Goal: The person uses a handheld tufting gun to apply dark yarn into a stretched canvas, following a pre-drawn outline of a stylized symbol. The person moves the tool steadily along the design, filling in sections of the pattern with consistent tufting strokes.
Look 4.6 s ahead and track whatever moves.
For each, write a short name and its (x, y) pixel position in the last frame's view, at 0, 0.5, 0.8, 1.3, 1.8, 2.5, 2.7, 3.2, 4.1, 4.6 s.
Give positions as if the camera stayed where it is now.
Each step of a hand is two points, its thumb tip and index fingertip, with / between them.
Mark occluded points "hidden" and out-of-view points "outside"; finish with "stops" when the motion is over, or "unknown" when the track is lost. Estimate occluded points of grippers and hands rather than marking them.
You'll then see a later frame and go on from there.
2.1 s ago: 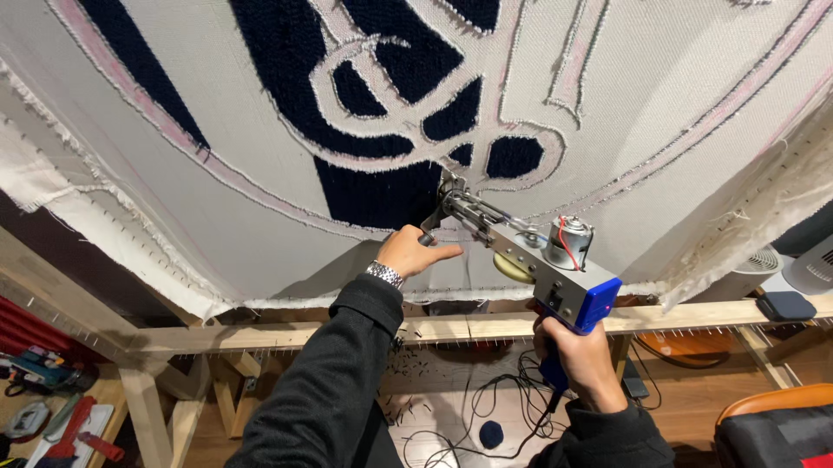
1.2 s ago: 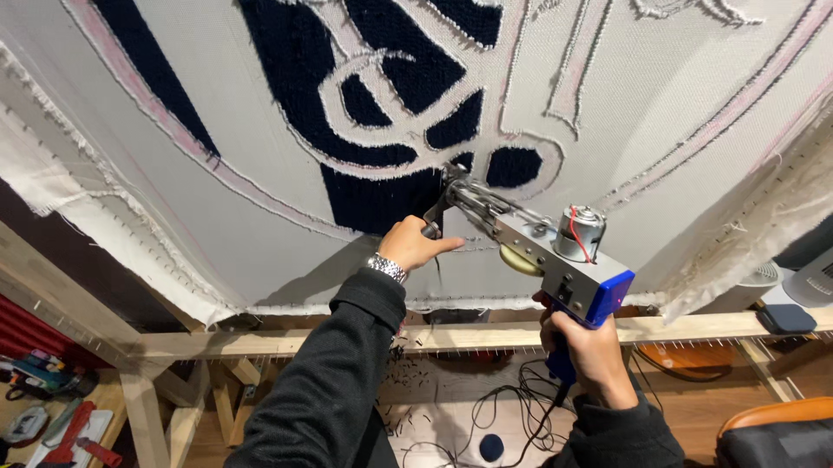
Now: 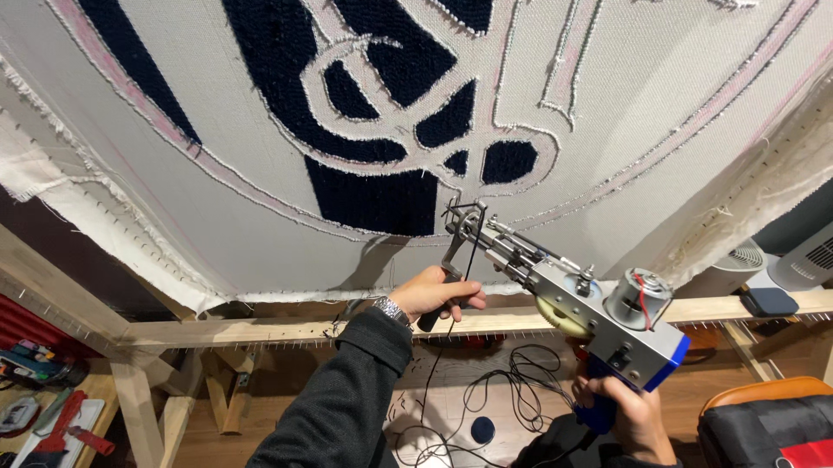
silver and blue tufting gun: (588, 316) (555, 319) (549, 316) (542, 307) (511, 278) (520, 274) (522, 270) (527, 261) (533, 246) (536, 240)
left hand: (481, 286)/(481, 300) (464, 309)/(465, 320) (465, 309)/(456, 321) (465, 304)/(458, 309) (447, 269)/(430, 269) (453, 267)/(412, 264) (455, 261)/(411, 258) (458, 254)/(417, 256) (456, 240)/(425, 239) (454, 231)/(426, 232)
right hand: (593, 385)/(585, 369) (561, 386)/(547, 352) (556, 381)/(539, 350) (548, 371)/(533, 342) (511, 323)/(509, 314) (527, 326)/(520, 321) (529, 323)/(516, 314) (532, 318)/(521, 309) (531, 308)/(531, 309) (532, 301)/(535, 302)

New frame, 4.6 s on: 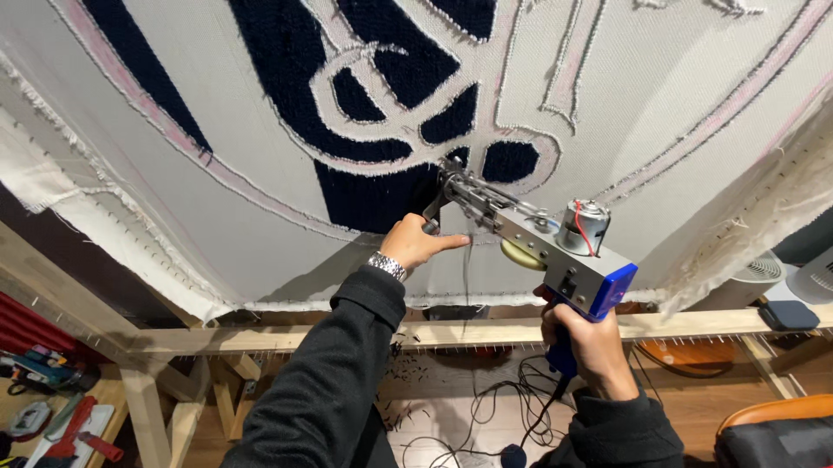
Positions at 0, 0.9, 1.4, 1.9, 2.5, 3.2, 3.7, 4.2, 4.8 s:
silver and blue tufting gun: (548, 254) (600, 303) (620, 334) (598, 342) (565, 328) (550, 313) (532, 291) (536, 286) (542, 277)
left hand: (464, 243)/(435, 243) (483, 276)/(483, 287) (497, 306)/(493, 316) (483, 328)/(478, 339) (464, 329)/(459, 335) (470, 315)/(448, 319) (461, 286)/(431, 289) (468, 277)/(426, 281) (470, 268)/(428, 269)
right hand: (544, 316)/(547, 318) (601, 374)/(590, 346) (622, 401)/(604, 379) (604, 414)/(585, 379) (572, 395)/(559, 369) (557, 377)/(561, 383) (535, 338)/(531, 345) (543, 342)/(546, 347) (550, 333)/(537, 323)

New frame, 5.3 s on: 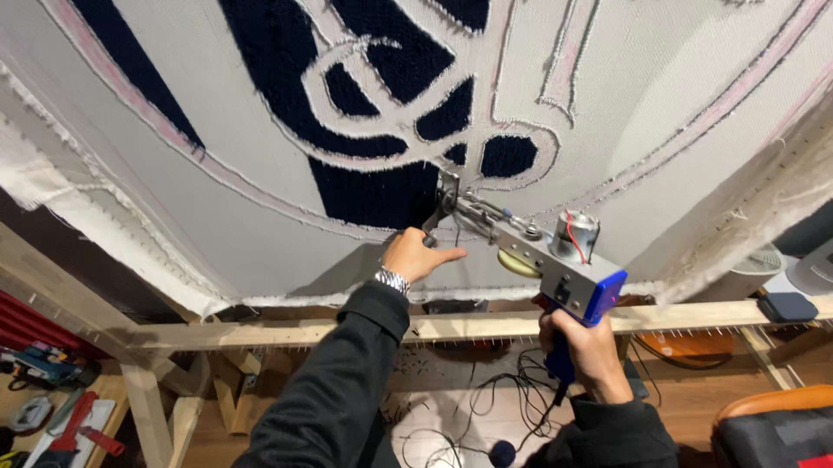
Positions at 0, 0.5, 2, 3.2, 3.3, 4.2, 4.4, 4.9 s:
silver and blue tufting gun: (543, 263) (545, 252) (618, 326) (557, 314) (556, 313) (530, 292) (534, 289) (538, 283)
left hand: (467, 250)/(423, 253) (464, 247)/(433, 249) (500, 296)/(499, 306) (469, 318)/(461, 328) (469, 315)/(458, 325) (459, 278)/(432, 288) (463, 274)/(426, 280) (466, 267)/(424, 270)
right hand: (548, 315)/(543, 317) (545, 316)/(545, 312) (621, 390)/(620, 380) (564, 375)/(561, 364) (563, 373)/(555, 356) (541, 342)/(542, 339) (542, 339)/(541, 344) (545, 334)/(541, 340)

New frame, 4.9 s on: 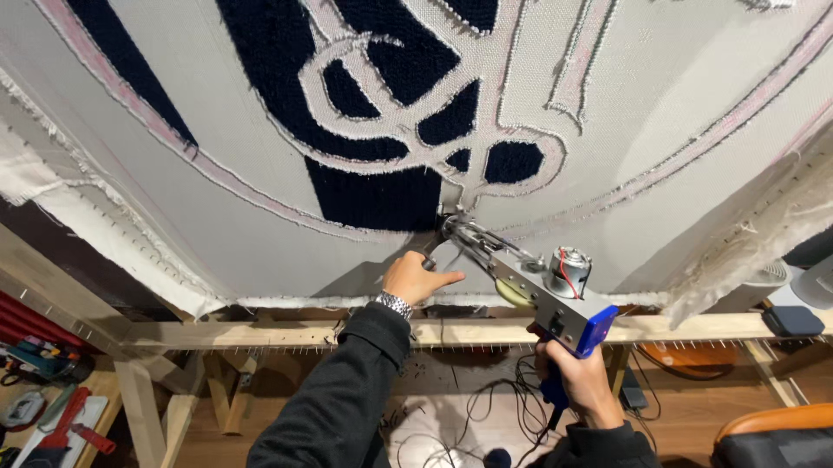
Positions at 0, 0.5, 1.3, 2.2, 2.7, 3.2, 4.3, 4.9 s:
silver and blue tufting gun: (539, 292) (543, 283) (551, 268) (563, 271) (612, 339) (569, 332) (529, 294) (535, 290)
left hand: (465, 273)/(421, 275) (468, 266)/(423, 268) (468, 247)/(423, 251) (465, 243)/(440, 252) (493, 304)/(480, 310) (472, 319)/(461, 326) (463, 283)/(438, 287) (467, 274)/(421, 273)
right hand: (545, 345)/(540, 351) (548, 337)/(537, 325) (551, 321)/(544, 311) (562, 330)/(553, 311) (614, 398)/(609, 394) (572, 393)/(556, 371) (534, 344)/(535, 355) (545, 345)/(542, 347)

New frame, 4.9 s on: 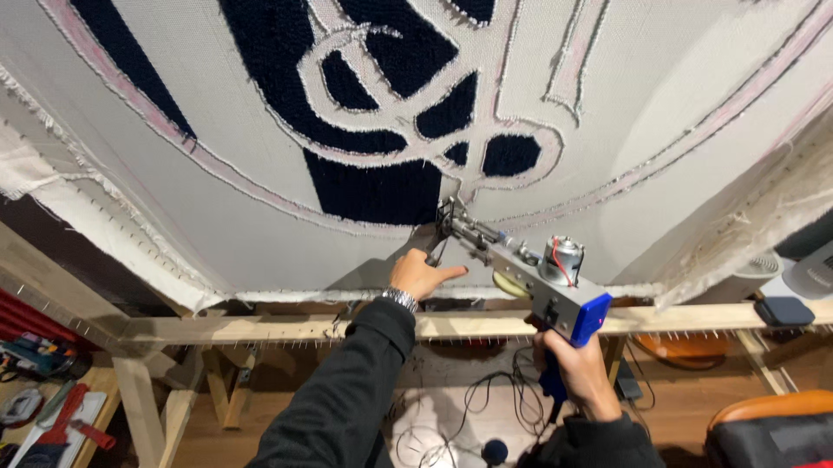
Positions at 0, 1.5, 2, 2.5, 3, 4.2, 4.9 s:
silver and blue tufting gun: (534, 283) (552, 263) (555, 255) (596, 302) (594, 327) (535, 295) (538, 288)
left hand: (466, 268)/(420, 268) (470, 243)/(424, 244) (466, 232)/(425, 239) (486, 266)/(486, 275) (487, 303)/(470, 315) (467, 287)/(440, 293) (470, 273)/(421, 269)
right hand: (543, 338)/(541, 340) (555, 319)/(557, 330) (555, 314)/(550, 302) (599, 366)/(588, 332) (598, 391)/(582, 364) (541, 348)/(544, 359) (546, 339)/(543, 346)

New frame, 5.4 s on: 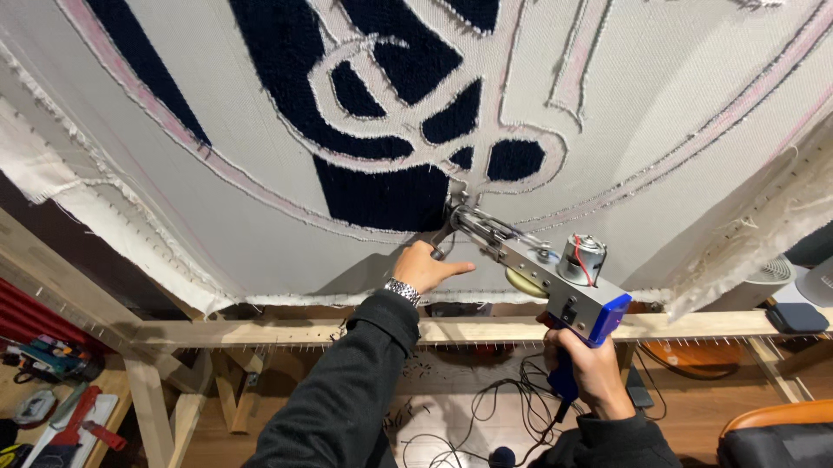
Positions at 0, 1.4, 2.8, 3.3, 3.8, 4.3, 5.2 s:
silver and blue tufting gun: (549, 282) (564, 264) (570, 324) (562, 318) (542, 296) (545, 292) (555, 276)
left hand: (475, 266)/(429, 262) (482, 240)/(432, 241) (486, 314)/(462, 313) (480, 310)/(461, 307) (471, 285)/(449, 289) (474, 277)/(437, 282) (474, 260)/(434, 258)
right hand: (551, 333)/(541, 328) (564, 316)/(555, 301) (574, 384)/(571, 379) (567, 376)/(554, 358) (543, 345)/(539, 347) (547, 344)/(547, 347) (557, 328)/(547, 318)

